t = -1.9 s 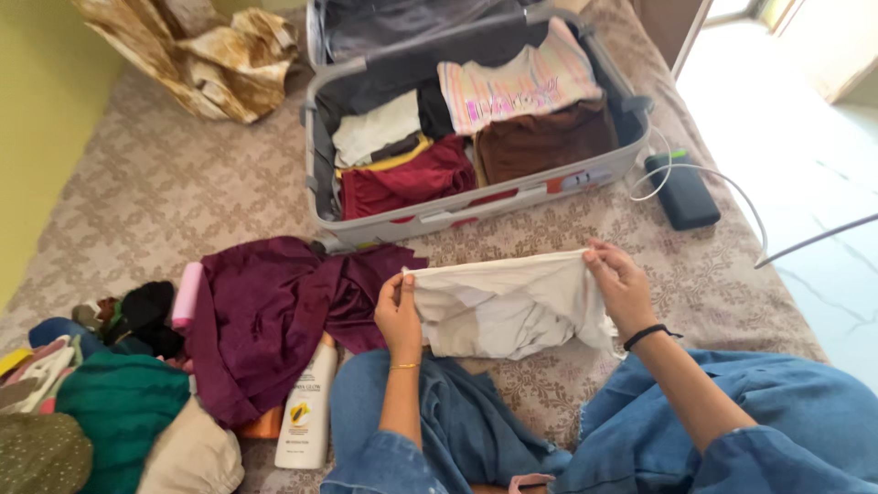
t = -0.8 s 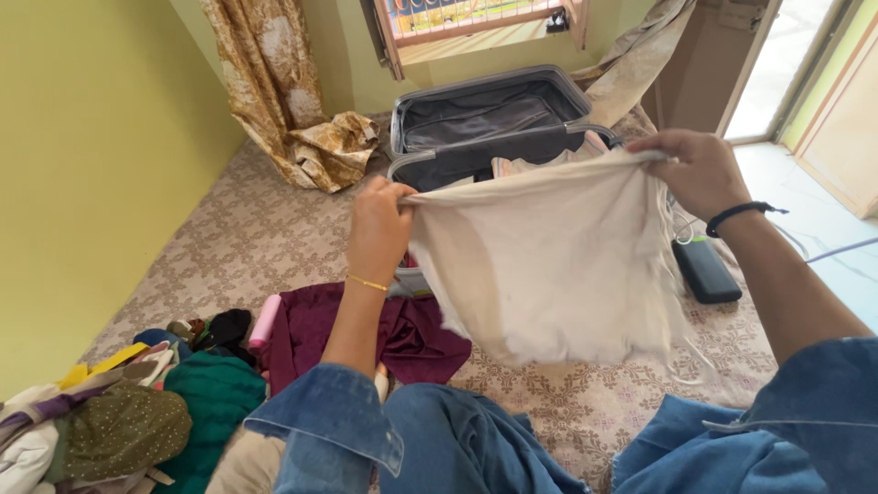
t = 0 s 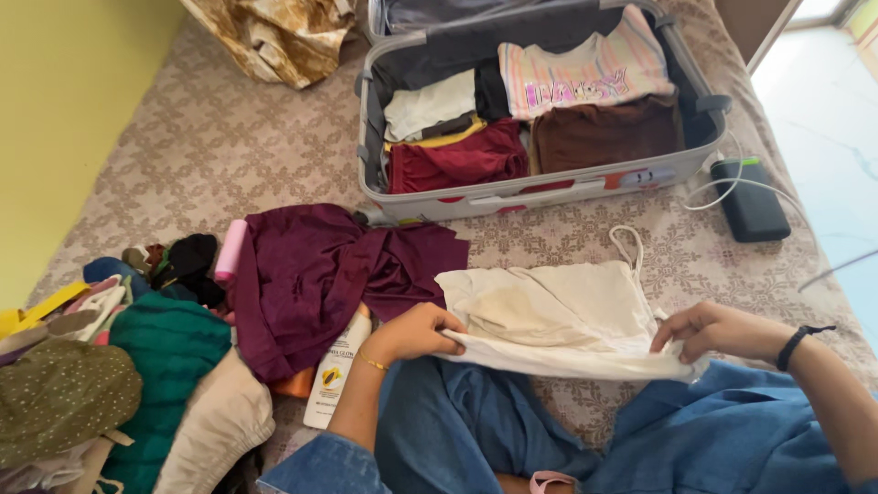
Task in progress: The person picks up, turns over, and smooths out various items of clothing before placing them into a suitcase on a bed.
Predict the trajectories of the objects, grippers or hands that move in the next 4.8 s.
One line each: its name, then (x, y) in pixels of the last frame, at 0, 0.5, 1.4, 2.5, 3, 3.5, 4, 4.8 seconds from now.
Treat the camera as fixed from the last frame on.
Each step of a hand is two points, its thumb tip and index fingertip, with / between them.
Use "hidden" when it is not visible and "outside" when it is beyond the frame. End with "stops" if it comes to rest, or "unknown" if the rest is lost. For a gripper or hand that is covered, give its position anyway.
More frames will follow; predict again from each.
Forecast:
white camisole top: (556, 318) (567, 298) (567, 303) (413, 180) (397, 184) (435, 234) (516, 279) (505, 247)
left hand: (458, 353)/(464, 344) (564, 357)/(568, 348) (475, 299)/(475, 285) (251, 121)/(263, 128) (166, 172)/(148, 155) (327, 252)/(325, 230) (469, 300)/(467, 293) (430, 274)/(434, 270)
right hand: (682, 358)/(658, 349) (569, 394)/(561, 332) (639, 341)/(636, 331) (567, 139)/(544, 88) outside (555, 136)/(574, 158) (582, 244)/(610, 246) (584, 211)/(572, 209)

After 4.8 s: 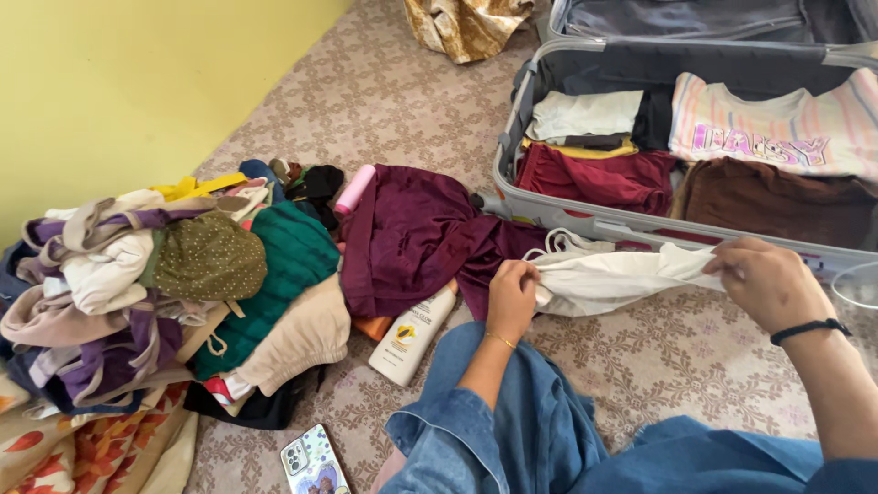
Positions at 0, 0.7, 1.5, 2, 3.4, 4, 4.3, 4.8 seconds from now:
white camisole top: (617, 277) (613, 263) (631, 276) (626, 271) (642, 274) (642, 196) (667, 225) (691, 190)
left hand: (530, 276)/(534, 274) (508, 267)/(505, 259) (546, 289)/(559, 286) (604, 358)/(576, 314) (624, 330)/(614, 324) (489, 118)/(484, 102) (525, 148)/(536, 123) (553, 118)/(548, 106)
right hand: (723, 272)/(708, 265) (726, 238)/(720, 227) (736, 235)/(720, 225) (686, 253)/(692, 182) (750, 238)/(768, 190) (831, 190)/outside (866, 148)/outside outside

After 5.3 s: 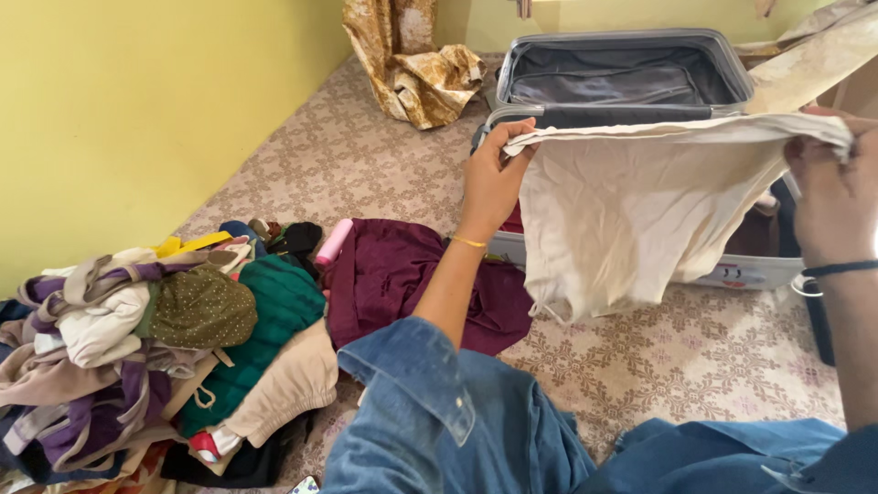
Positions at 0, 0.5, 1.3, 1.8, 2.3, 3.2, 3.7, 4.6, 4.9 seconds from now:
white camisole top: (645, 206) (614, 334) (602, 327) (599, 305) (625, 284) (629, 293) (624, 281) (612, 286) (608, 283)
left hand: (537, 142)/(535, 134) (514, 343)/(514, 341) (526, 344)/(505, 330) (519, 297)/(510, 297) (501, 233)/(501, 237) (514, 287)/(512, 278) (509, 269)/(513, 262) (486, 269)/(494, 250) (487, 261)/(490, 247)
right hand: (818, 151)/(808, 143) (727, 345)/(730, 349) (692, 398)/(714, 386) (708, 316)/(705, 320) (760, 250)/(762, 237) (739, 273)/(737, 255) (723, 289)/(730, 244) (722, 271)/(724, 247) (738, 257)/(737, 244)

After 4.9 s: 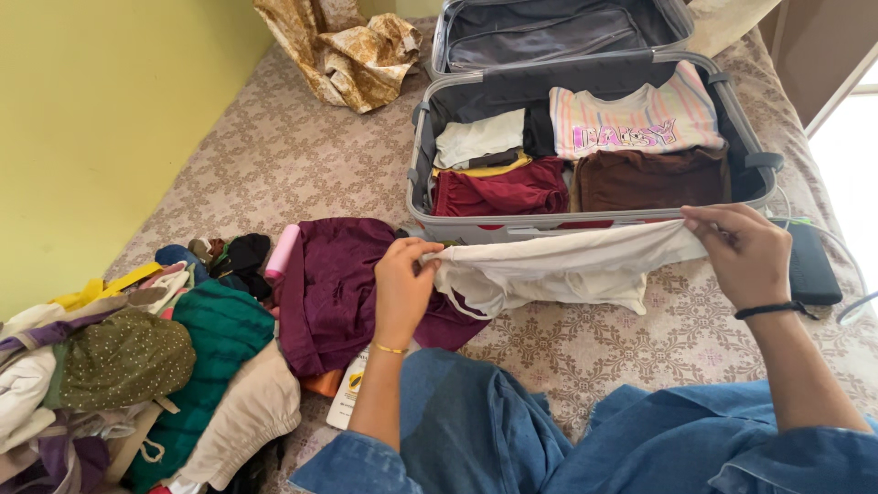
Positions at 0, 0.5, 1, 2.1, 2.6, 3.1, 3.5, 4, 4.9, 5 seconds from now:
white camisole top: (562, 269) (569, 261) (565, 264) (562, 290) (612, 368) (619, 353) stops
left hand: (433, 262)/(435, 246) (446, 265)/(440, 242) (433, 255)/(433, 244) (408, 271)/(409, 262) (492, 267)/(493, 260) (516, 274)/(503, 272) (536, 325)/(499, 320) (510, 360)/(500, 365) (534, 311)/(522, 282) (540, 310)/(532, 286)
right hand: (693, 223)/(691, 209) (709, 225)/(715, 192) (706, 209)/(706, 204) (696, 235)/(680, 230) (754, 290)/(742, 284) (724, 294)/(723, 290) (711, 313)/(740, 338) (696, 389)/(719, 403) (680, 330)/(694, 300) (681, 327)/(693, 305)

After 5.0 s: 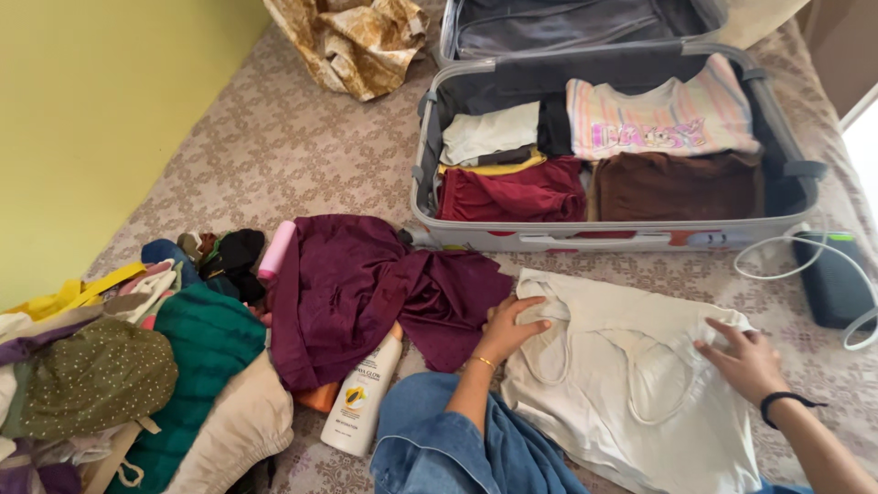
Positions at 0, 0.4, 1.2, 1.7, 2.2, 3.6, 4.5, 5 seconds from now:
white camisole top: (631, 377) (632, 374) (627, 362) stops
left hand: (547, 327)/(539, 299) (551, 307)/(537, 293) (519, 401)/(522, 340) (576, 365)/(571, 319) (598, 411)/(578, 339) (571, 393)/(528, 345) (548, 424)/(556, 377) (526, 403)/(527, 407)
right hand: (697, 346)/(710, 321) (716, 332)/(733, 312) (733, 450)/(735, 361) (663, 379)/(700, 322) (638, 410)/(689, 352) (658, 416)/(735, 355) (649, 460)/(667, 392) (664, 465)/(661, 447)

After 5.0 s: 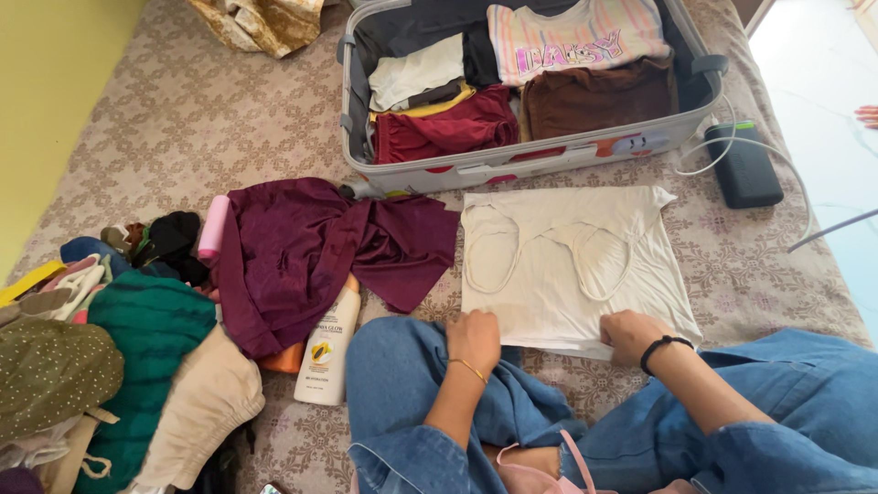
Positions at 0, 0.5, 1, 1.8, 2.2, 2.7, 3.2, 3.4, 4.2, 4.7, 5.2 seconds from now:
white camisole top: (569, 270) (571, 274) (571, 274) (572, 279) (567, 282) (571, 282) (556, 291) (551, 294) (551, 292) (558, 301) (553, 304)
left hand: (488, 326)/(489, 330) (489, 317)/(490, 309) (503, 311)/(504, 290) (480, 269)/(475, 267) (440, 267)/(438, 266) (539, 328)/(543, 297) (468, 270)/(468, 263) (470, 286)/(466, 285) (426, 241)/(426, 239) (541, 281)/(546, 268) (535, 277)/(528, 266)
right hand: (614, 353)/(610, 339) (630, 355)/(628, 339) (596, 320)/(599, 270) (625, 272)/(644, 272) (637, 269)/(645, 272) (545, 317)/(537, 305) (598, 295)/(593, 299) (584, 328)/(588, 331) (608, 248)/(608, 243) (582, 277)/(578, 261) (564, 301)/(551, 294)

